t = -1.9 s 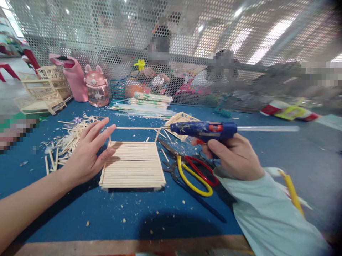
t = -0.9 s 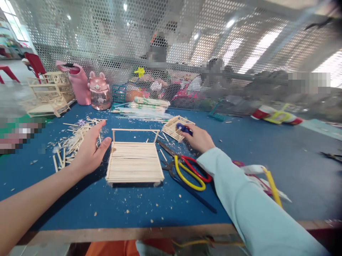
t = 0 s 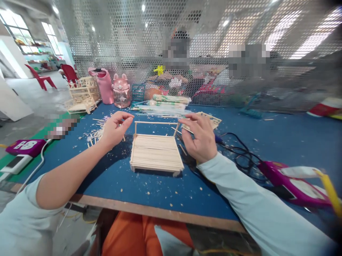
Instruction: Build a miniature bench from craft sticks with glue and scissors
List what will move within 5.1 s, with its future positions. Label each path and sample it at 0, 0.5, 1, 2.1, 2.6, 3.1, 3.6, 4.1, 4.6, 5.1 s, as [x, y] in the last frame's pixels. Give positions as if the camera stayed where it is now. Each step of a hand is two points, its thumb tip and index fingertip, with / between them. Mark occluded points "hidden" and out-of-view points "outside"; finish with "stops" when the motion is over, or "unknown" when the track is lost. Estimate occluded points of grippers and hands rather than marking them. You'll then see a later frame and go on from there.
yellow-handled scissors: [187, 151] [187, 151] [187, 151] [187, 151] [187, 151] [205, 165] [204, 151] [219, 157] stops
red-handled scissors: [216, 162] [216, 162] [216, 162] [216, 162] [216, 162] [214, 160] [211, 147] [226, 154] [226, 154] [224, 150]
blue-handled cutting pliers: [205, 178] [205, 178] [205, 178] [205, 178] [205, 178] [205, 178] [205, 178] [200, 179] [201, 162] [200, 168]
left hand: [131, 118]/[133, 119] [133, 119]/[134, 122] [135, 121]/[135, 125] [125, 115]/[127, 120] [125, 116]/[124, 123] [124, 115]/[123, 124] [128, 118]/[125, 122] [127, 117]/[126, 119] [127, 117]/[124, 123] [127, 118]/[128, 119]
right hand: [182, 130]/[177, 121] [182, 128]/[178, 119] [187, 129]/[181, 121] [195, 121]/[193, 119] [216, 121]/[213, 134] [215, 170]/[207, 161] [216, 154]/[212, 149] [206, 187]/[217, 199] [199, 168]/[205, 182] [223, 156]/[214, 147]

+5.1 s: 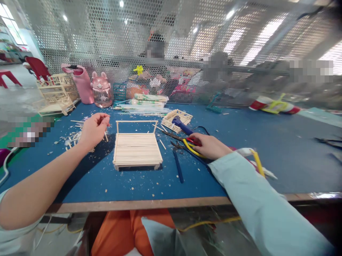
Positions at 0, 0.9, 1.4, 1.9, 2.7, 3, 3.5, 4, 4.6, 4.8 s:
miniature craft-stick bench: [137, 149] [137, 149] [137, 149] [137, 149] [137, 149] [137, 149] [137, 149] [135, 139] [135, 133] [135, 134]
yellow-handled scissors: [189, 146] [184, 159] [184, 159] [184, 159] [184, 159] [184, 159] [184, 159] hidden hidden hidden
red-handled scissors: [194, 141] [211, 159] stops
left hand: [109, 118]/[110, 118] [109, 119]/[111, 119] [109, 120]/[111, 119] [110, 120]/[111, 120] [108, 120]/[110, 121] [110, 119]/[112, 123] [111, 139]/[122, 133] [116, 139]/[122, 135] [119, 142]/[116, 139] [119, 143]/[113, 141]
right hand: [194, 146]/[187, 140] [180, 164]/[175, 160] [162, 144]/[164, 146] [169, 120]/[163, 114] [154, 124]/[156, 121] [168, 126]/[165, 127] [168, 155]/[166, 151] [155, 145]/[154, 144] [153, 134]/[149, 124] [155, 135]/[152, 120]

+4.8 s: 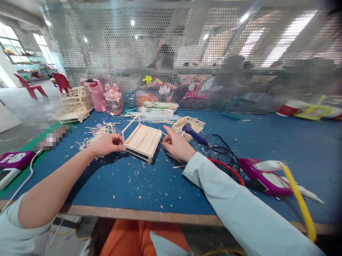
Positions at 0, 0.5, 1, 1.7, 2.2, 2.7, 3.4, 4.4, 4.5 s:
pair of short wooden sticks: [178, 166] [178, 166] [178, 166] [178, 166] [171, 164] [167, 148] [145, 158] [151, 157] [151, 157]
left hand: [127, 149]/[122, 147] [130, 150]/[122, 153] [130, 148]/[126, 149] [132, 148]/[124, 151] [129, 175]/[117, 173] [170, 163]/[161, 169] [155, 146]/[155, 153] [159, 160]/[159, 165] [158, 160]/[159, 164]
right hand: [164, 143]/[161, 127] [181, 167]/[184, 167] [162, 150]/[156, 148] [174, 143]/[177, 144] [176, 165]/[177, 166] [166, 154]/[170, 157] [160, 150]/[158, 144] [153, 155]/[155, 156] [153, 154]/[156, 156]

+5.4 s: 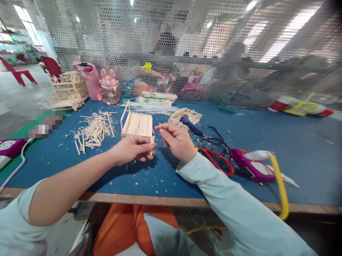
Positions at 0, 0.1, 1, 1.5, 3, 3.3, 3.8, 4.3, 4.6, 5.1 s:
blue-handled cutting pliers: hidden hidden hidden [190, 146] [185, 118] [180, 123] [170, 124] [169, 125] [173, 124] [170, 124]
pair of short wooden sticks: [152, 144] [152, 144] [153, 143] [152, 141] [152, 139] [152, 142] [155, 150] stops
right hand: [159, 131]/[154, 129] [161, 131]/[164, 114] [175, 153]/[186, 155] [196, 148]/[198, 138] [179, 141]/[174, 107] [165, 134]/[171, 112] [155, 142]/[160, 116] [154, 141]/[160, 117] [156, 138]/[163, 114] [154, 142]/[159, 120]

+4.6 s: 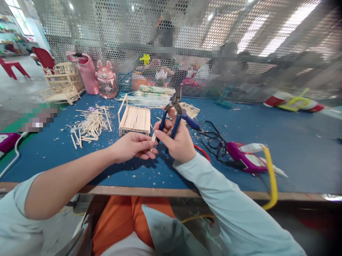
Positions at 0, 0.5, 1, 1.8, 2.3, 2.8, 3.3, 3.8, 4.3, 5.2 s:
blue-handled cutting pliers: [172, 115] [168, 116] [173, 115] [175, 132] [168, 139] [172, 139] [168, 140] [163, 138] [162, 140] [158, 142]
pair of short wooden sticks: [153, 140] [152, 143] [153, 137] [148, 126] [150, 128] [150, 131] [148, 131] [150, 129] [150, 131] [147, 133]
left hand: [156, 143]/[157, 145] [154, 139]/[156, 146] [159, 141]/[155, 144] [151, 132]/[145, 132] [152, 133]/[147, 134] [141, 129]/[135, 131] [150, 132]/[151, 143] [149, 131]/[151, 141] [149, 134]/[150, 144] [149, 133]/[145, 147]
right hand: [154, 130]/[161, 107] [152, 135]/[157, 113] [154, 133]/[162, 111] [173, 148]/[163, 122] [175, 153]/[156, 131] [177, 152]/[158, 134] [179, 154]/[156, 135] [165, 151]/[155, 133] [167, 151]/[157, 132] [163, 150]/[155, 132]

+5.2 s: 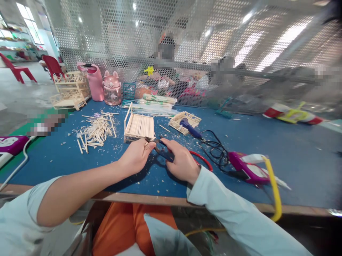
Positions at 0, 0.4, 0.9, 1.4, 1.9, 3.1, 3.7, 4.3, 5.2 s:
blue-handled cutting pliers: [162, 149] [161, 149] [163, 145] [182, 133] [165, 121] [169, 126] [168, 125] [164, 130] [171, 147]
pair of short wooden sticks: [151, 141] [151, 141] [155, 138] [150, 141] [149, 145] [157, 149] [156, 143] [156, 145] [155, 138]
left hand: [154, 140]/[149, 154] [154, 141]/[147, 153] [155, 141]/[151, 151] [151, 138]/[153, 142] [159, 154]/[149, 157] [157, 152]/[163, 155] [157, 147]/[160, 152] [161, 150]/[159, 157] [155, 144]/[160, 148]
right hand: [167, 157]/[158, 140] [168, 159]/[159, 139] [170, 157]/[164, 137] [179, 159]/[170, 130] [157, 138]/[158, 129] [159, 140]/[155, 130] [157, 138]/[156, 129] [155, 146]/[155, 130] [180, 160]/[161, 140]

